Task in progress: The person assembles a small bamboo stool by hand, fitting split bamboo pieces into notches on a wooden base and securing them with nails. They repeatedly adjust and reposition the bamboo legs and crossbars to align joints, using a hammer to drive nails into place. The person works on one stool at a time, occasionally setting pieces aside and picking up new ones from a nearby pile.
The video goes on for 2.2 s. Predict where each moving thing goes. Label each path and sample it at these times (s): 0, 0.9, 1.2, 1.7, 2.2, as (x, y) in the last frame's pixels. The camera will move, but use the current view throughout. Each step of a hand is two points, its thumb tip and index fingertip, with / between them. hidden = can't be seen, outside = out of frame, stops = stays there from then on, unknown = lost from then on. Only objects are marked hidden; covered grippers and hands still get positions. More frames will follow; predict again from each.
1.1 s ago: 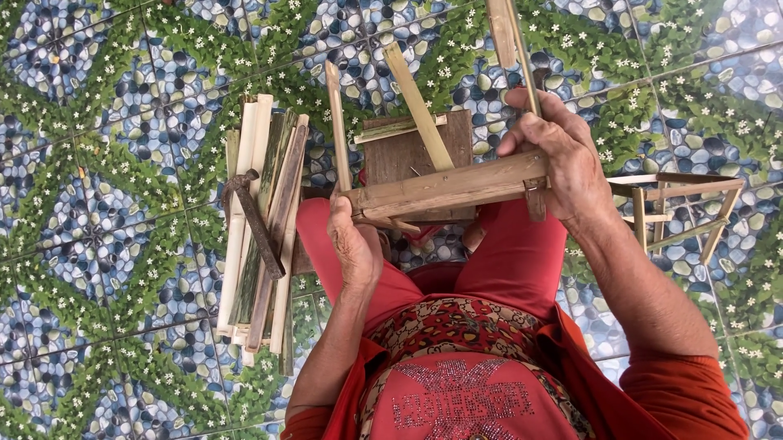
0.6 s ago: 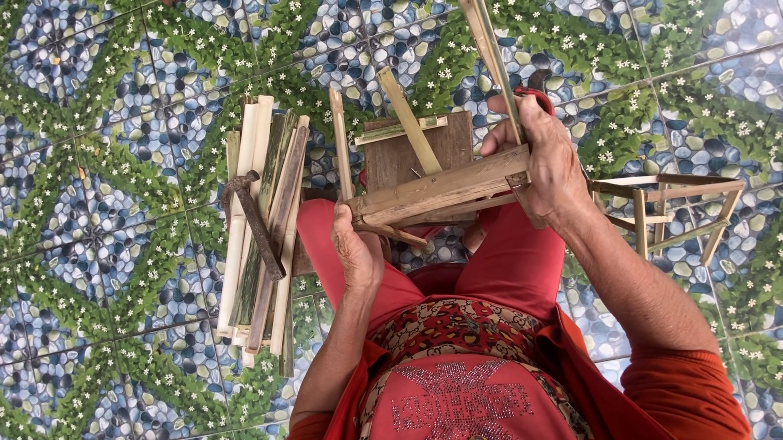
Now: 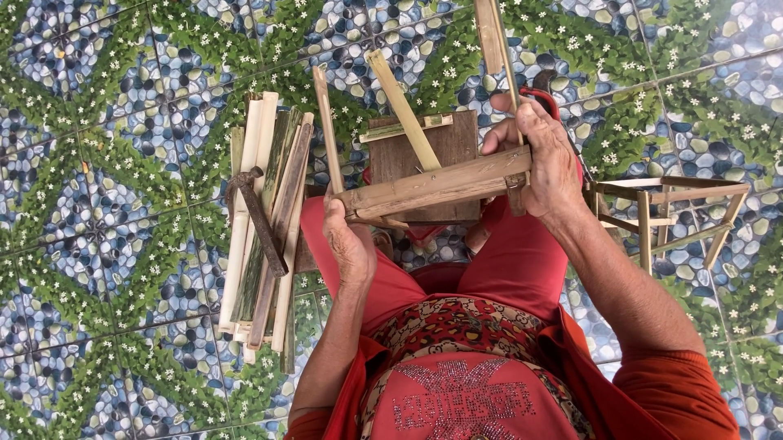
partly assembled bamboo stool frame: (436, 185) (445, 184) (446, 186) (444, 203) (442, 224)
left hand: (331, 208)/(327, 191) (338, 198)/(344, 166) (342, 200)/(345, 169) (340, 213)/(344, 180) (351, 230)/(355, 204)
right hand: (523, 106)/(497, 100) (540, 118)/(516, 104) (542, 122)/(519, 108) (540, 148)/(519, 130) (523, 178)/(509, 160)

